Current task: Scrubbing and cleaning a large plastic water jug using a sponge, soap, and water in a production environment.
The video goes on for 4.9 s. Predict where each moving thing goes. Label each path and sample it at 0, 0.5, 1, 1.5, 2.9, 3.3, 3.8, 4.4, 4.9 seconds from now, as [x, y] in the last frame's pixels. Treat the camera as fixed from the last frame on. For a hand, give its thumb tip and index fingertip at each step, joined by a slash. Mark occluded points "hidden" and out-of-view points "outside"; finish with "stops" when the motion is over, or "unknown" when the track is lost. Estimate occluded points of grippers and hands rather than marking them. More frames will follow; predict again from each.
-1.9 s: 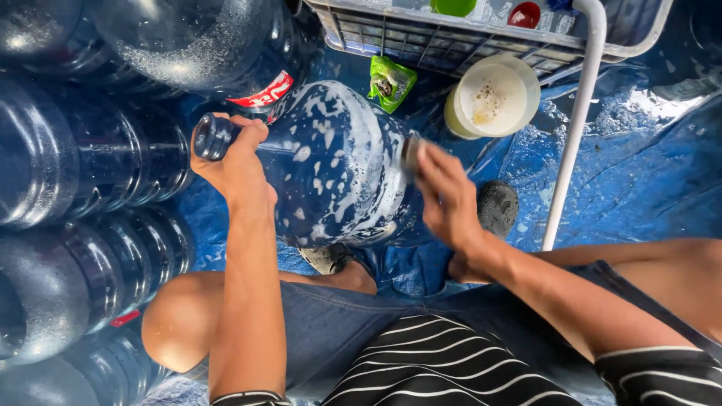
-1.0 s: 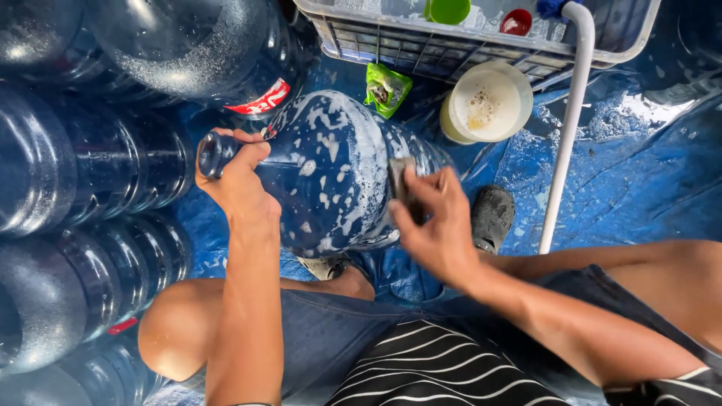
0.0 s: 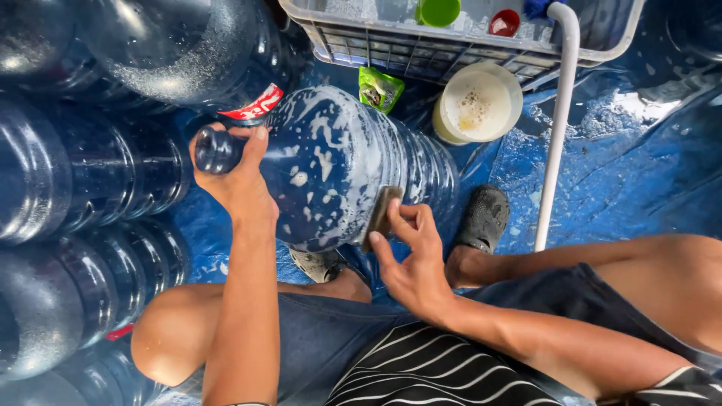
large blue plastic water jug: [335, 170] [332, 183] [326, 185] [325, 181] [339, 168] [347, 187] [352, 191] [337, 184] [338, 171]
small gray scrubbing sponge: [382, 217] [390, 197] [398, 163] [353, 238] [393, 194] [400, 134] [404, 136] [413, 162] [407, 133]
left hand: [266, 133]/[227, 133] [258, 134]/[224, 135] [256, 139]/[220, 132] [248, 139]/[215, 136] [258, 135]/[208, 129] [297, 150]/[257, 144] [300, 155]/[263, 143] [271, 149]/[235, 138] [287, 173]/[250, 147]
right hand: [373, 234]/[383, 199] [383, 222]/[391, 185] [402, 184]/[398, 158] [373, 246]/[345, 240] [382, 213]/[393, 181] [412, 142]/[403, 128] [418, 148]/[410, 131] [421, 181]/[416, 152] [422, 148]/[413, 117]

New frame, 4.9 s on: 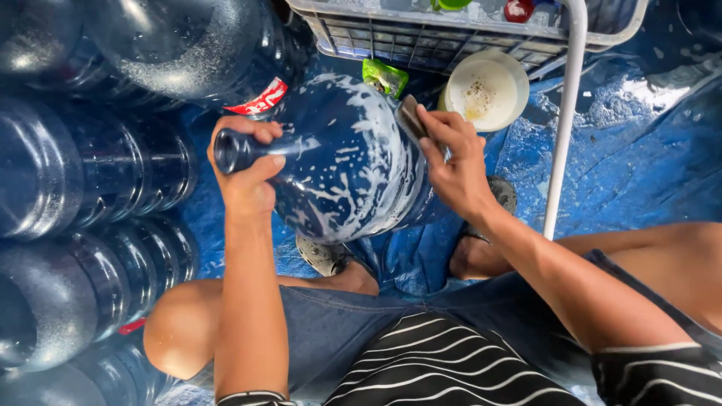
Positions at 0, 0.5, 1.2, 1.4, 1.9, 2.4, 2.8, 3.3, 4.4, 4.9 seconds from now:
large blue plastic water jug: [342, 159] [347, 165] [343, 169] [342, 176] [332, 172] [335, 178] [339, 179] [355, 179] [348, 161] [328, 160]
small gray scrubbing sponge: [411, 120] [405, 111] [404, 181] [414, 143] [382, 178] [399, 142] [404, 148] [410, 126] [468, 103] [467, 101]
left hand: [291, 161]/[254, 135] [291, 133]/[255, 127] [281, 135]/[245, 124] [289, 140]/[253, 124] [278, 137]/[241, 120] [280, 149]/[243, 125] [280, 147]/[242, 126] [316, 149]/[277, 130] [298, 158]/[255, 133] [245, 138]/[215, 137]
right hand: [426, 135]/[417, 103] [412, 126]/[412, 108] [400, 203]/[406, 173] [423, 163]/[422, 134] [394, 194]/[380, 177] [413, 160]/[401, 134] [415, 163]/[409, 137] [419, 133]/[413, 129] [487, 99]/[479, 97] [475, 95]/[467, 100]

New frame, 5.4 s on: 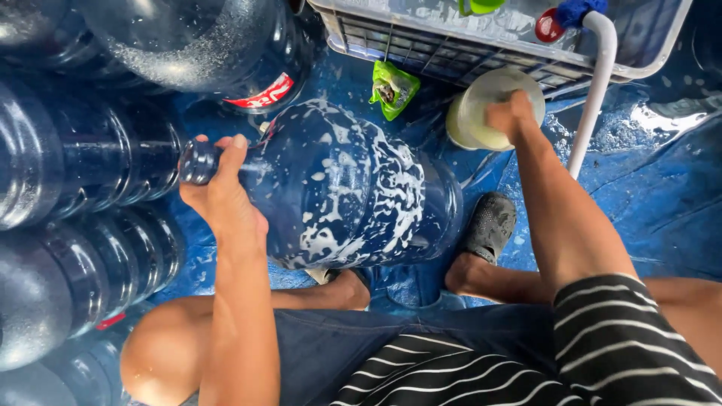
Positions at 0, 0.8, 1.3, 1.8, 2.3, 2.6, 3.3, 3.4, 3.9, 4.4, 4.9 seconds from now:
large blue plastic water jug: [335, 185] [330, 174] [331, 178] [332, 181] [340, 182] [344, 181] [342, 181] [338, 177] [334, 182] [331, 193] [341, 199]
small gray scrubbing sponge: [492, 116] [411, 131] [397, 153] [387, 131] [403, 131] [423, 198] [410, 134] [417, 142] [421, 195] [411, 173] [420, 174]
left hand: [243, 145]/[208, 142] [240, 131]/[203, 134] [259, 137]/[220, 137] [261, 141]/[225, 138] [270, 141]/[237, 137] [260, 141]/[229, 144] [260, 139]/[230, 140] [254, 137]/[224, 139] [249, 138]/[217, 135] [255, 150]/[220, 134] [256, 133]/[221, 129]
right hand: [489, 110]/[497, 103] [415, 153]/[421, 117] [387, 180]/[392, 145] [386, 157]/[392, 129] [414, 154]/[410, 124] [410, 209]/[421, 185] [417, 156]/[418, 129] [423, 170]/[423, 135] [427, 206]/[420, 185] [419, 194]/[413, 168] [425, 194]/[419, 169]

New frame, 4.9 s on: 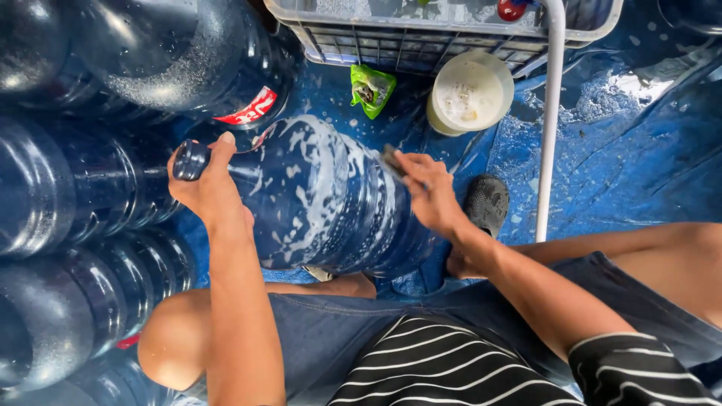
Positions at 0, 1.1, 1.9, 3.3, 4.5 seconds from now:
large blue plastic water jug: [319, 194] [331, 163] [319, 189] [327, 184] [326, 170]
small gray scrubbing sponge: [394, 161] [395, 192] [372, 179] [364, 226] [404, 172]
left hand: [230, 141]/[198, 142] [234, 156]/[204, 149] [223, 149]/[191, 153] [220, 149]/[183, 165] [249, 146]/[214, 147]
right hand: [402, 180]/[391, 157] [389, 198]/[393, 179] [390, 191]/[378, 171] [394, 221]/[366, 217] [396, 182]/[396, 165]

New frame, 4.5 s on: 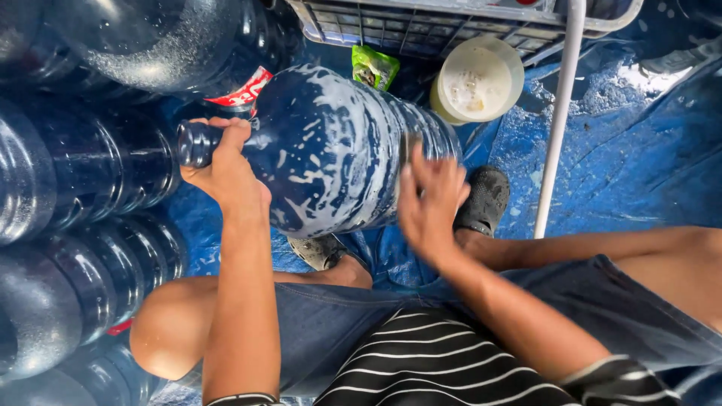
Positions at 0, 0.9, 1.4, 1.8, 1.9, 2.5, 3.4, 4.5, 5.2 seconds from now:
large blue plastic water jug: [329, 152] [323, 149] [326, 162] [325, 163] [324, 169] [331, 160] [320, 161] [315, 154] [314, 159]
small gray scrubbing sponge: [412, 157] [408, 166] [403, 145] [385, 156] [405, 170] [413, 180] [399, 177] [476, 80] [419, 125]
left hand: [248, 124]/[211, 123] [233, 118]/[199, 118] [252, 131]/[215, 113] [222, 110]/[198, 118] [230, 121]/[192, 127] [254, 127]/[216, 128] [231, 126]/[192, 112] [204, 140]/[185, 142] [213, 151]/[184, 149]
right hand: [402, 168]/[403, 149] [415, 181]/[405, 166] [414, 170]/[410, 144] [392, 182]/[388, 150] [406, 191]/[407, 163] [402, 190]/[412, 163] [420, 193]/[402, 166] [481, 92]/[475, 89] [423, 154]/[427, 129]

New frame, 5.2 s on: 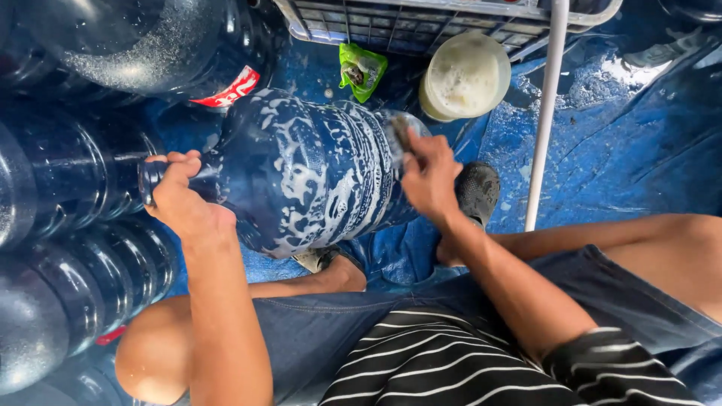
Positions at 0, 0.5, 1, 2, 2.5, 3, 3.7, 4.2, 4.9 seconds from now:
small gray scrubbing sponge: [404, 134] [405, 140] [409, 152] [414, 163] [421, 149] [396, 163] [386, 155] [405, 155] [401, 180]
left hand: [196, 167]/[167, 167] [203, 159]/[163, 144] [191, 149]/[174, 160] [199, 132]/[163, 134] [182, 134]/[150, 141] [193, 132]/[160, 136] [200, 139]/[165, 126] [194, 130]/[160, 130] [190, 136]/[159, 145]
right hand: [409, 162]/[412, 137] [409, 159]/[410, 135] [410, 171]/[415, 149] [411, 182]/[416, 160] [421, 177]/[433, 143] [408, 182]/[401, 155] [405, 172]/[394, 148] [418, 167]/[407, 147] [385, 198]/[397, 176]

